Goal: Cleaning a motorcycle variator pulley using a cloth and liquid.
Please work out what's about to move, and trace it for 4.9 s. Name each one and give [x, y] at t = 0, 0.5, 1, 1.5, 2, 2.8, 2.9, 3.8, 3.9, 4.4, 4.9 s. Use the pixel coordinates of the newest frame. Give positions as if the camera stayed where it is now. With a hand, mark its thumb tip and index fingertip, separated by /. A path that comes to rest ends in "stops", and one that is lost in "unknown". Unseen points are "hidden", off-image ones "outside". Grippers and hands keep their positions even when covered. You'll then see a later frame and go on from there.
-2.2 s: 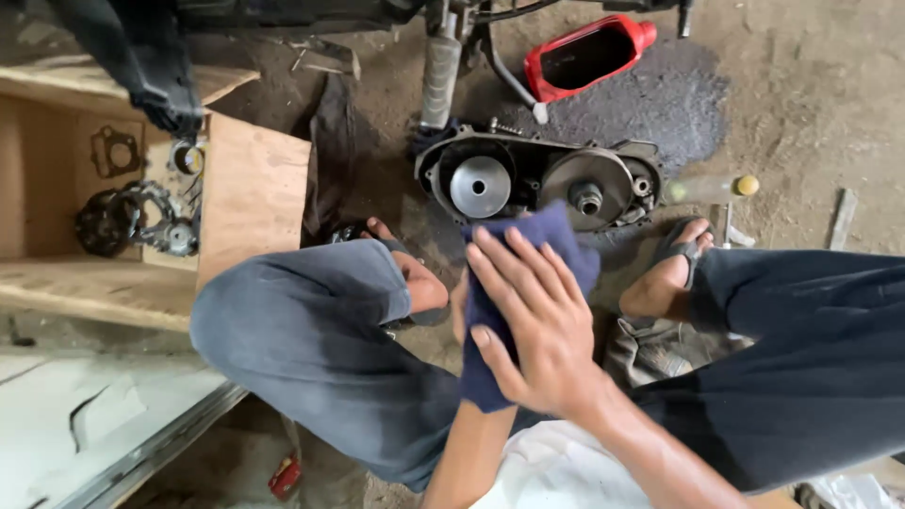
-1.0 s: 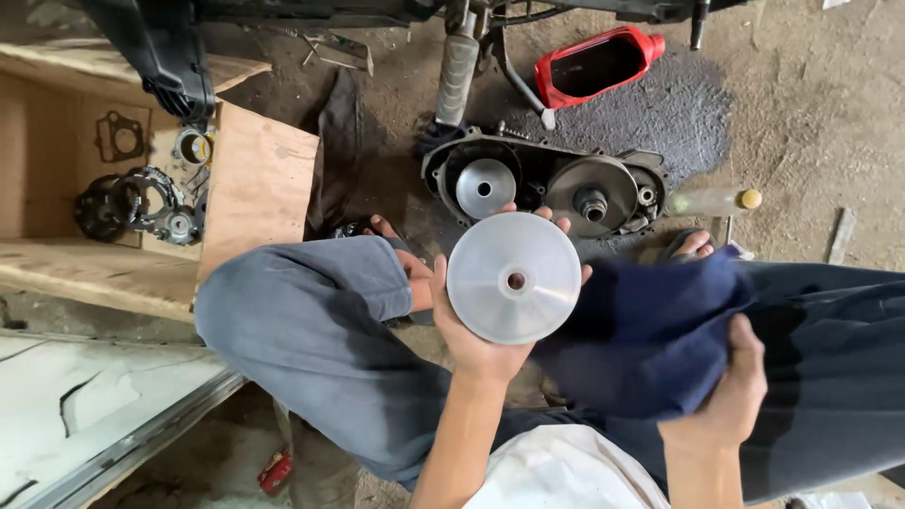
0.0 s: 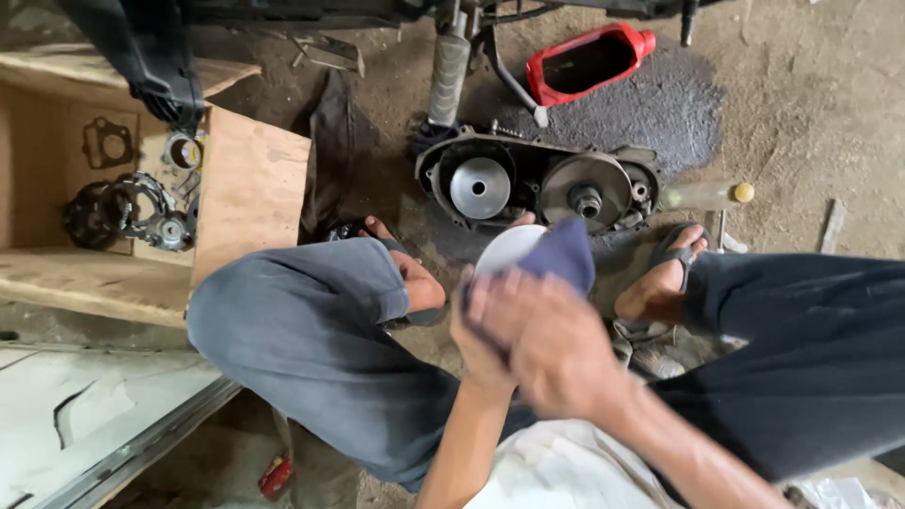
silver finned variator pulley disc: [520, 276] [521, 311] [521, 286] [519, 282] [505, 314] [504, 305] [504, 302] [508, 276] [502, 280] [515, 285] [515, 299]
navy blue cleaning cloth: [544, 276] [554, 300] [549, 300] [545, 303] [543, 311] [527, 310] [529, 300] [539, 294] [538, 306] [539, 314] [542, 330]
left hand: [494, 301]/[486, 271] [484, 282]/[520, 276] [474, 272]/[517, 270] [469, 278]/[534, 244] [482, 288]/[520, 259] [483, 282]/[517, 263] [475, 286]/[503, 270] [460, 286]/[487, 259] [456, 270]/[521, 230] [471, 268]/[529, 233] [465, 286]/[521, 234]
right hand: [514, 351]/[481, 299] [535, 324]/[508, 262] [522, 382]/[483, 334] [517, 399]/[482, 334] [532, 326]/[518, 249] [519, 311]/[511, 236] [507, 330]/[486, 256] [511, 360]/[481, 306] [519, 379]/[485, 334] [520, 398]/[478, 353] [533, 359]/[538, 278]

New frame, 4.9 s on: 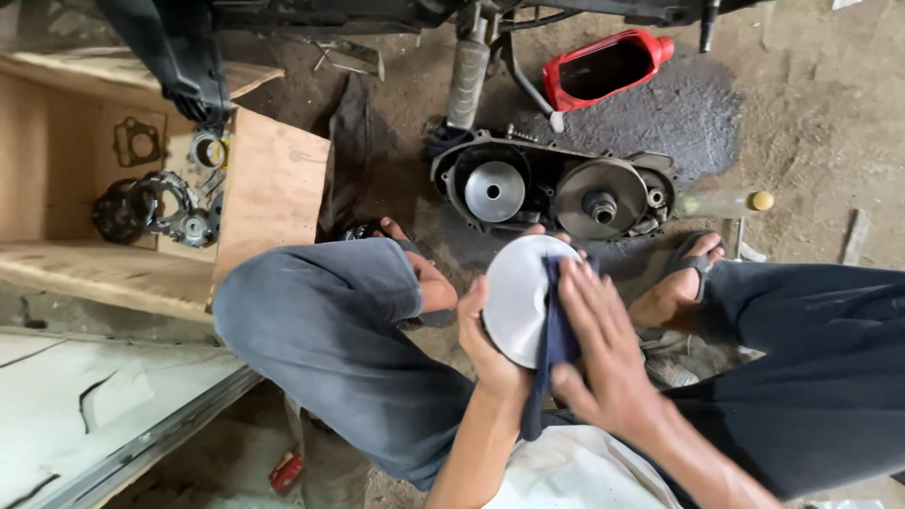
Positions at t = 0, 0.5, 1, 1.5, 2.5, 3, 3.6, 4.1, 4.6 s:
silver finned variator pulley disc: [533, 300] [515, 298] [530, 292] [523, 296] [499, 252] [488, 232] [457, 237] [478, 234] [453, 243]
navy blue cleaning cloth: [560, 332] [555, 328] [557, 316] [557, 308] [508, 279] [513, 266] [464, 270] [500, 354] [592, 268]
left hand: [484, 286]/[541, 236] [455, 288]/[516, 230] [481, 287]/[538, 237] [470, 286]/[528, 238] [447, 228]/[525, 216] [429, 216]/[501, 178] [406, 222]/[471, 186] [401, 224]/[453, 188] [376, 223]/[443, 169]
right hand: [550, 361]/[558, 280] [559, 385]/[534, 344] [523, 374]/[542, 289] [542, 351]/[534, 291] [478, 334]/[460, 267] [475, 314]/[456, 252] [471, 259]/[464, 191] [532, 349]/[511, 338] [647, 251]/[616, 229]

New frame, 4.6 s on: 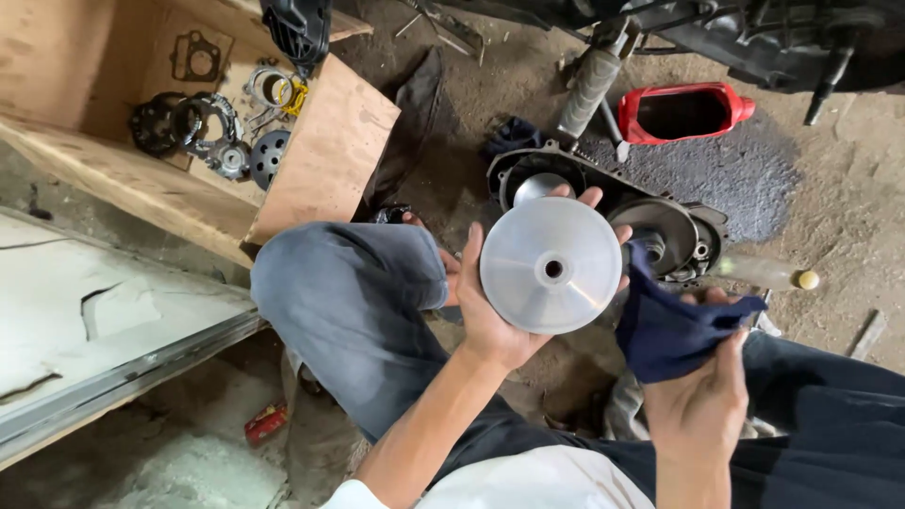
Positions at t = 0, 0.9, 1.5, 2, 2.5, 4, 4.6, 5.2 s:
silver finned variator pulley disc: [552, 266] [588, 308] [590, 314] [574, 285] [574, 289] [558, 281] [567, 271] [582, 273]
navy blue cleaning cloth: [676, 325] [629, 244] [627, 241] [699, 307] [731, 318] [610, 292] [599, 295] [618, 296]
left hand: [478, 224]/[562, 189] [552, 264]/[586, 264] [551, 260]/[598, 260] [518, 243]/[600, 220] [508, 235]/[605, 217] [529, 269]/[581, 249] [533, 271]/[535, 305] [538, 267]/[582, 270]
right hand: [742, 324]/[716, 294] [607, 309]/[588, 262] [610, 289]/[592, 252] [722, 304]/[758, 302] [743, 288]/[786, 297] [571, 363]/[564, 310] [553, 369]/[540, 309] [562, 393]/[545, 315]

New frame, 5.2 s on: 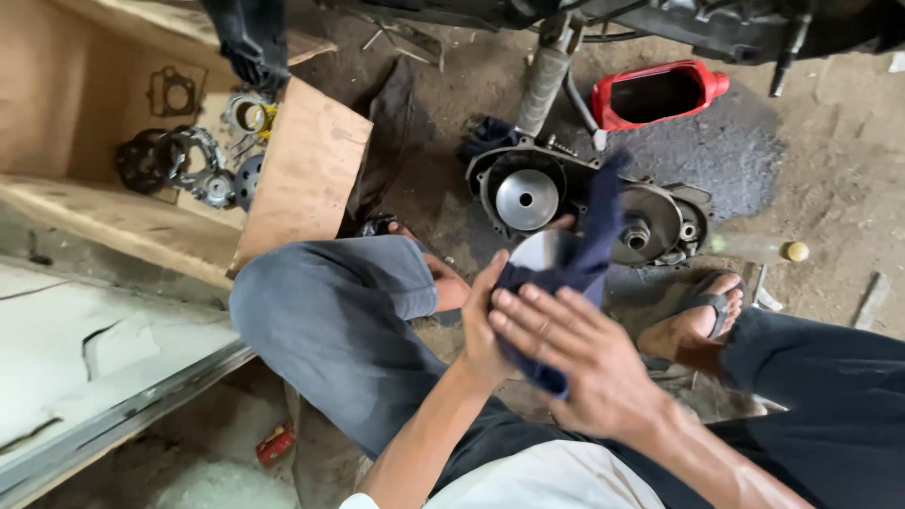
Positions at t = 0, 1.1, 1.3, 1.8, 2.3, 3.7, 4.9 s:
silver finned variator pulley disc: [539, 263] [509, 275] [529, 298] [524, 266] [520, 304] [504, 300] [581, 296]
navy blue cleaning cloth: [570, 283] [545, 278] [563, 258] [561, 280] [547, 268] [537, 241] [599, 347]
left hand: [495, 262]/[540, 260] [471, 259]/[529, 224] [496, 265]/[542, 253] [490, 260]/[532, 260] [520, 270]/[551, 272] [495, 257]/[538, 239] [517, 294]/[577, 224]
right hand: [526, 384]/[499, 309] [523, 382]/[522, 314] [547, 381]/[538, 272] [518, 367]/[505, 299] [541, 319]/[522, 246] [521, 313]/[501, 242] [632, 324]/[607, 312]

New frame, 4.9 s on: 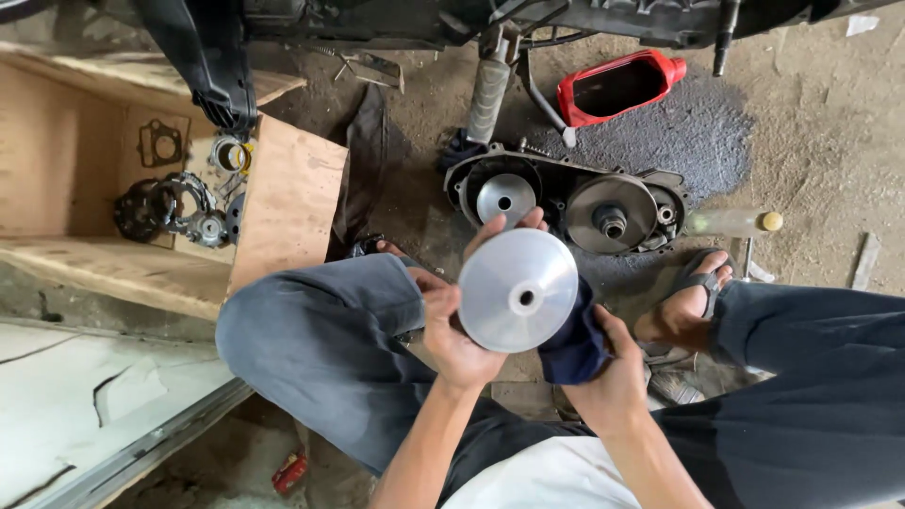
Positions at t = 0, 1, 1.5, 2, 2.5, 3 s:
silver finned variator pulley disc: [519, 291] [524, 290] [523, 296] [503, 288] [504, 296] [492, 291]
navy blue cleaning cloth: [574, 339] [588, 306] [678, 291] [578, 354] [557, 337] [597, 344]
left hand: [459, 297]/[508, 224] [501, 290]/[530, 227] [466, 267]/[538, 226] [440, 273]/[507, 213] [448, 299]/[500, 233] [422, 282]/[481, 211]
right hand: [603, 314]/[578, 305] [646, 294]/[617, 281] [737, 301]/[699, 274] [638, 346]/[617, 320] [559, 340]/[545, 307] [654, 322]/[619, 302]

